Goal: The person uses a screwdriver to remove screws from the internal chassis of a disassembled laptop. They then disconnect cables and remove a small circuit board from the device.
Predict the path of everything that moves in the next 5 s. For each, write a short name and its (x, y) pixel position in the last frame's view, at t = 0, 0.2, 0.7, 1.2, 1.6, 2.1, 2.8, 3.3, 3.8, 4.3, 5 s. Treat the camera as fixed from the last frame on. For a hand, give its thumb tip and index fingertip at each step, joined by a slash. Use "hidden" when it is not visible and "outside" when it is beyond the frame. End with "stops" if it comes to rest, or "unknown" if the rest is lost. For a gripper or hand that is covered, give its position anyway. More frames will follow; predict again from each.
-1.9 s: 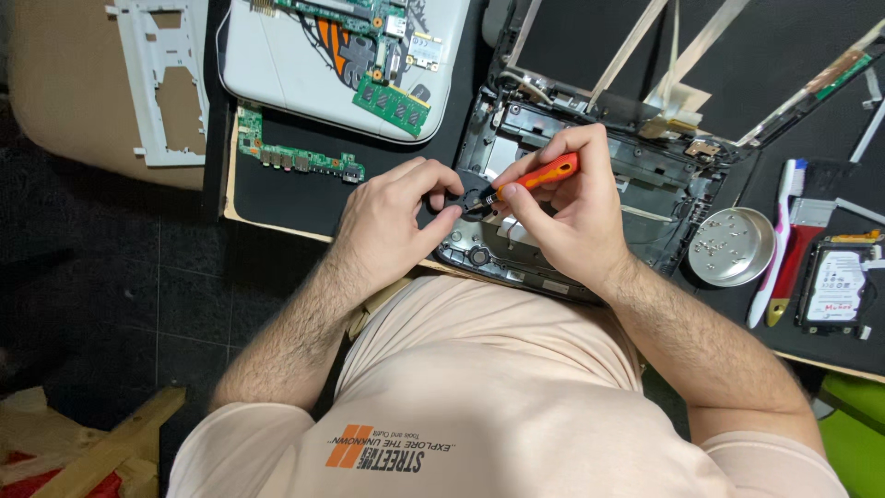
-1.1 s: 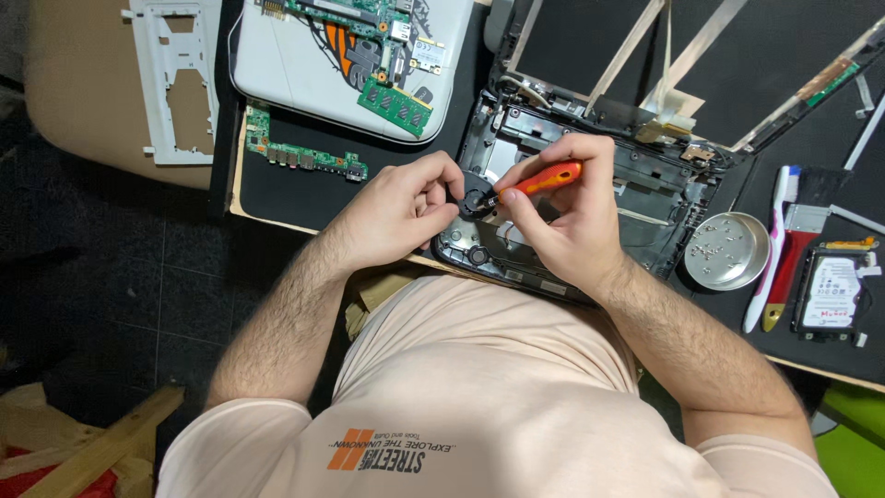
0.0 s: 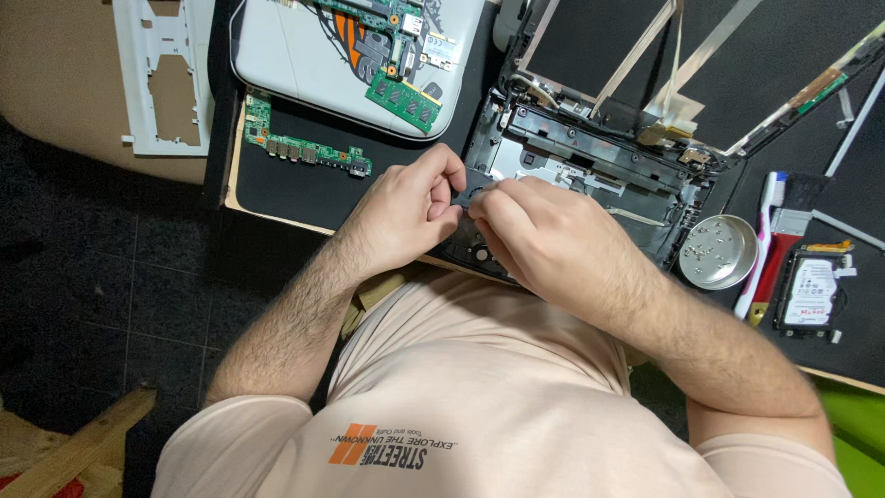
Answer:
left hand: (452, 214)/(457, 190) (452, 214)/(457, 191) (451, 214)/(441, 202) (456, 210)/(450, 203) (444, 213)/(445, 198) (450, 216)/(448, 205) (450, 213)/(452, 204) (446, 210)/(445, 205) (446, 212)/(440, 212) stops
right hand: (484, 214)/(494, 219) (474, 203)/(496, 220) (477, 216)/(465, 182) (481, 210)/(482, 207) (477, 212)/(464, 208) (476, 213)/(484, 223) (486, 210)/(484, 203) (474, 224)/(468, 208) (473, 215)/(455, 208) (457, 211)/(463, 222) (457, 219)/(462, 215)

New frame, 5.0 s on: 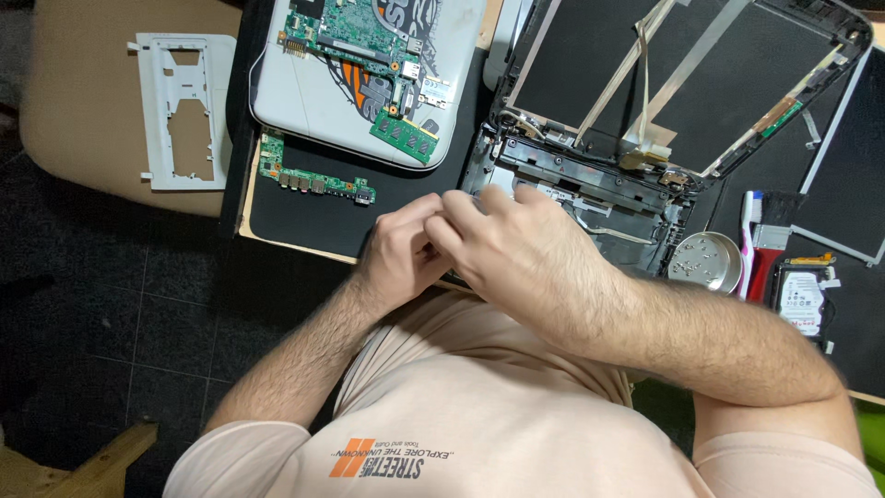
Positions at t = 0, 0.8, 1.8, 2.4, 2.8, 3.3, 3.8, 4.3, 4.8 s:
orange-handled screwdriver: hidden hidden hidden hidden (555, 283) (606, 309) (612, 309) (600, 291) (599, 244)
left hand: (466, 239)/(444, 238) (460, 228)/(437, 248) (469, 231)/(448, 243) (443, 229)/(458, 205) (454, 230)/(458, 199) (454, 234)/(476, 208) (546, 238)/(541, 240) (544, 270)/(537, 267) (436, 179)/(431, 163)
right hand: (455, 241)/(459, 236) (456, 244)/(463, 230) (466, 239)/(469, 234) (477, 230)/(473, 229) (536, 281)/(535, 276) (590, 301)/(609, 299) (600, 299)/(621, 305) (599, 290)/(619, 288) (598, 246)/(606, 260)

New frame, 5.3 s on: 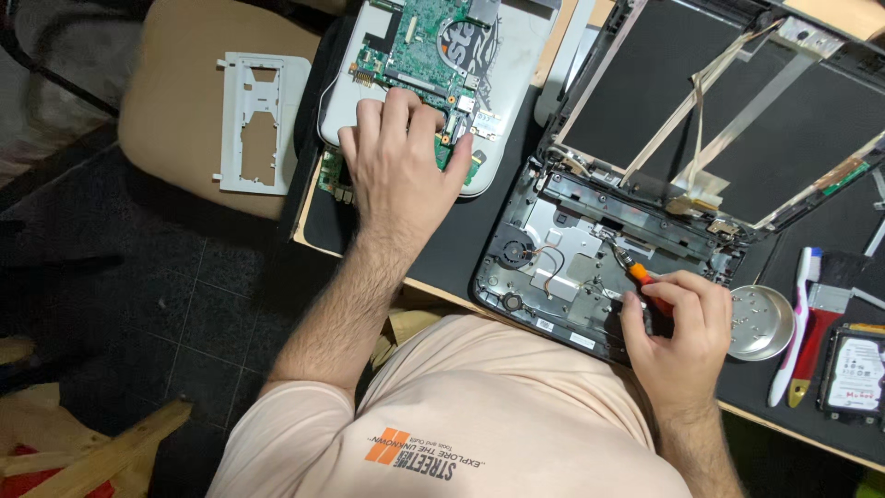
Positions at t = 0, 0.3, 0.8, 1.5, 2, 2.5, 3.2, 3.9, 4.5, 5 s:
green laptop motherboard: (420, 48) (424, 49) (424, 58) (585, 312) (664, 301) (652, 300) (600, 251) (580, 250) (567, 251) (558, 254)
left hand: (466, 138)/(437, 130) (454, 130)/(438, 131) (430, 145)/(402, 147) (496, 330)/(496, 310) (528, 247)/(546, 250) (563, 271)/(554, 260) (533, 272)/(541, 268) (518, 255)/(523, 253) stops
right hand: (633, 290)/(651, 290) (633, 290)/(647, 292) (637, 290)/(650, 292) (706, 318)/(657, 295) (714, 355)/(740, 306) (722, 341)/(742, 310) (667, 287)/(682, 261) (638, 298)/(649, 266) (599, 312)/(605, 266) (577, 323)/(592, 267)

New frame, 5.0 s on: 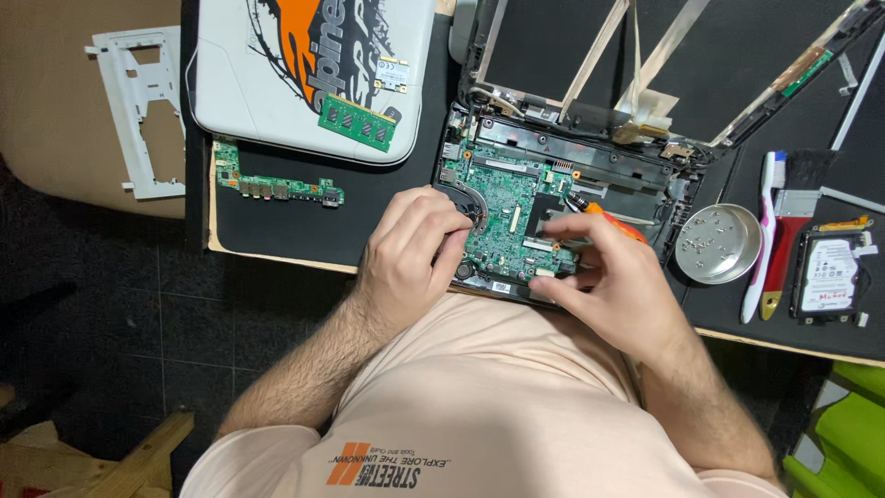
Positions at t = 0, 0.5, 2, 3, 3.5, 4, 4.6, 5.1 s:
green laptop motherboard: (506, 214) (505, 214) (509, 202) (514, 195) (513, 196) (508, 208) stops
left hand: (464, 226)/(468, 225) (468, 224)/(478, 219) (530, 275)/(529, 239) (528, 274)/(528, 238) (532, 275)/(529, 239) (529, 268)/(529, 229) (523, 274)/(529, 225) (520, 270)/(526, 228)
right hand: (538, 284)/(545, 221) (535, 279)/(529, 245) (581, 248)/(574, 239) (581, 219)/(582, 209) (603, 214)/(611, 216) (626, 239)/(619, 233) (590, 266)/(593, 249) (574, 261)/(579, 260)

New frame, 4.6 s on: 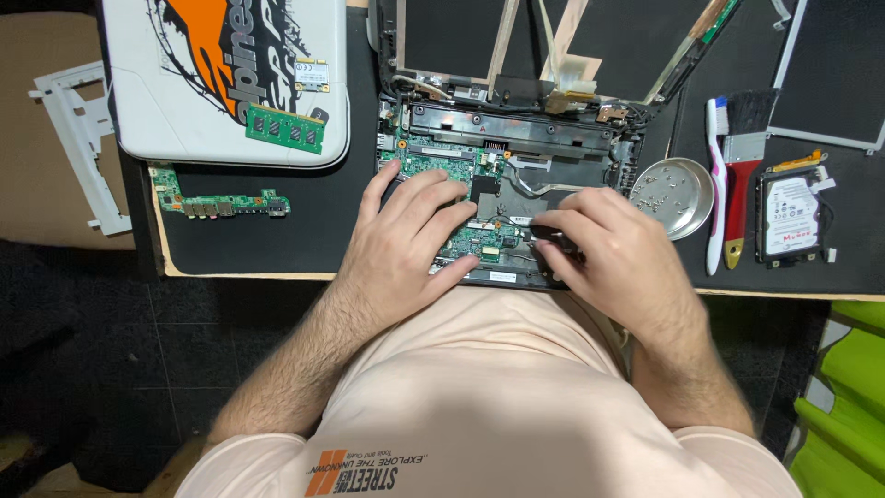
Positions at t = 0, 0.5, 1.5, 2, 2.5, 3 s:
orange-handled screwdriver: hidden hidden hidden hidden (621, 307) (649, 286)
left hand: (477, 257)/(474, 208) (475, 253)/(473, 210) (363, 226)/(379, 208) (384, 233)/(392, 238) (377, 225)/(393, 238) (416, 218)/(415, 218)
right hand: (543, 239)/(543, 222) (528, 236)/(533, 235) (520, 290)/(540, 252) (530, 289)/(548, 253) (593, 299)/(579, 289) (653, 297)/(648, 256)

